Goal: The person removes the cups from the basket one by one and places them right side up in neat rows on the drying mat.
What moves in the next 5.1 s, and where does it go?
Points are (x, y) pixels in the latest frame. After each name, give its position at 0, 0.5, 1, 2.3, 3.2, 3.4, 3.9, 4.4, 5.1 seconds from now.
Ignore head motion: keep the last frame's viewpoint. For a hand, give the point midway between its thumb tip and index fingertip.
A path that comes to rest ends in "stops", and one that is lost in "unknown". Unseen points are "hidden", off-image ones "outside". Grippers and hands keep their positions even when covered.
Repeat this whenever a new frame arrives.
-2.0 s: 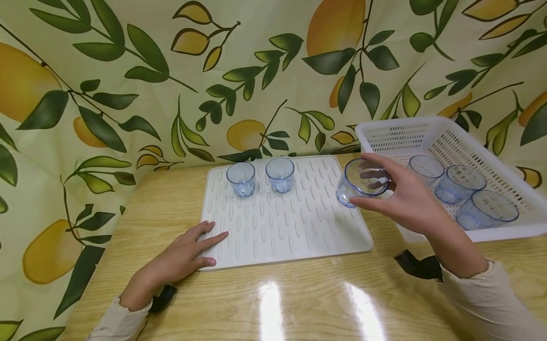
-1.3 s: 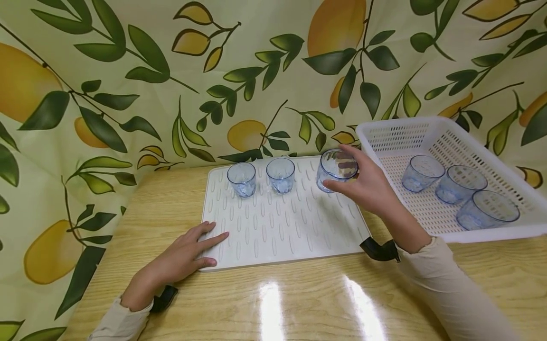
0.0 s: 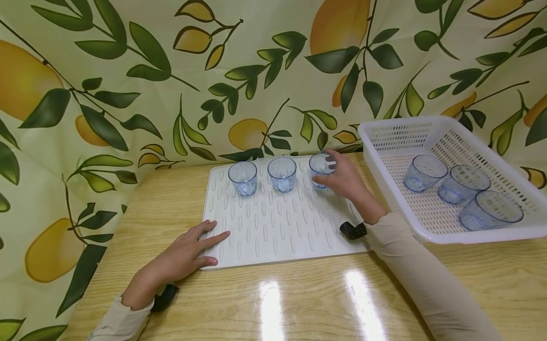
clear blue cup: (425, 173) (425, 173) (425, 173) (425, 173) (425, 173) (425, 173) (425, 173) (422, 174) (411, 174)
right hand: (323, 163) (323, 163) (324, 164) (326, 162) (357, 165) (381, 151) (415, 152) (425, 169) (410, 172)

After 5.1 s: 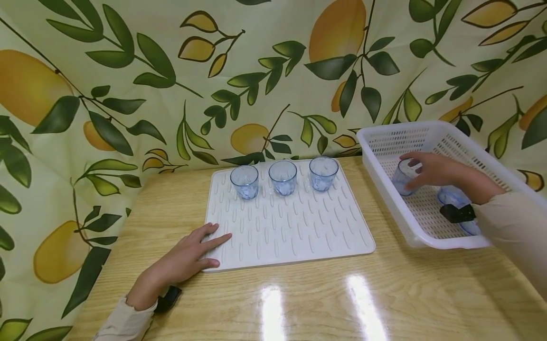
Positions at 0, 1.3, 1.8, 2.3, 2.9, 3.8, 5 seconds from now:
clear blue cup: (408, 176) (405, 153) (417, 155) (421, 166) (414, 167) (406, 169) (357, 187)
right hand: (408, 175) (408, 144) (413, 151) (417, 162) (411, 164) (401, 163) (351, 182)

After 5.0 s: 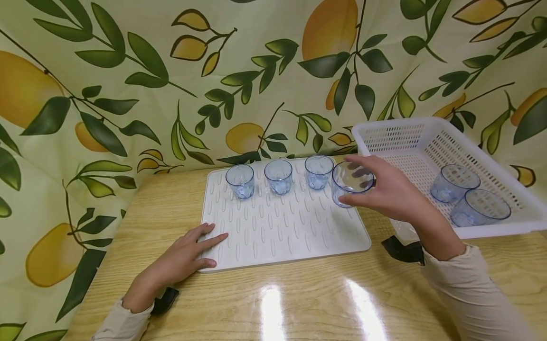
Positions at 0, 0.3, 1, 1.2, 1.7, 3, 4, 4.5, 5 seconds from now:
clear blue cup: (351, 184) (332, 194) (305, 207) (297, 207) (266, 209) (240, 212) stops
right hand: (345, 179) (328, 191) (300, 205) (292, 205) (261, 207) (235, 210) (307, 186) (366, 173) (431, 176)

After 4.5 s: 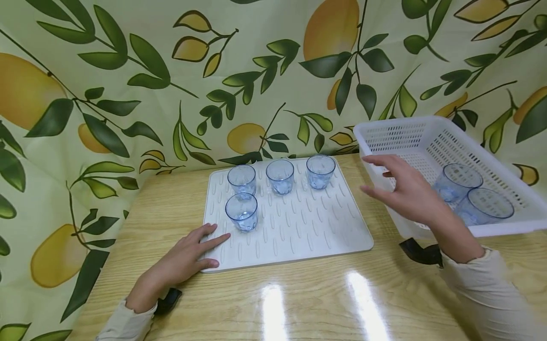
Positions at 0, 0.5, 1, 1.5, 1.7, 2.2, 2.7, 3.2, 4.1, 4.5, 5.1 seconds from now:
clear blue cup: (485, 207) (485, 207) (485, 207) (472, 205) (451, 205) (435, 205) (436, 202) (437, 199) (442, 191) (443, 189) (438, 189)
right hand: (368, 172) (434, 176) (482, 185) (479, 193) (455, 194) (435, 199) (441, 201) (444, 195) (448, 187) (448, 186) (441, 181)

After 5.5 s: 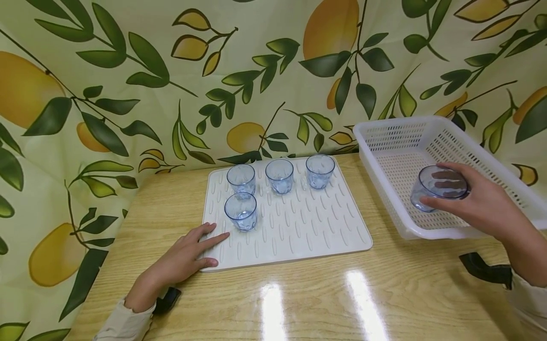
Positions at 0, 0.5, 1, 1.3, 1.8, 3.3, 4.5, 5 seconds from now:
clear blue cup: (437, 189) (435, 188) (428, 189) (409, 192) (359, 209) (285, 208) stops
right hand: (438, 181) (435, 182) (424, 185) (406, 189) (352, 206) (282, 208) (283, 205) (310, 180)

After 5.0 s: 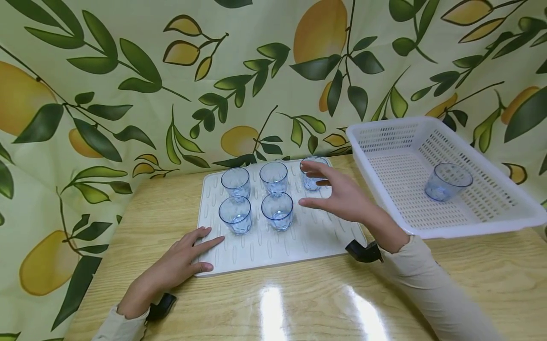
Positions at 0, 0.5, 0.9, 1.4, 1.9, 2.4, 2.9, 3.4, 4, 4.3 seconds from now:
clear blue cup: (447, 182) (447, 182) (447, 182) (447, 182) (447, 182) (439, 180) (435, 184) (429, 190) stops
right hand: (303, 182) (339, 175) (390, 178) (452, 169) (465, 169) (452, 172) (449, 178) (439, 190) stops

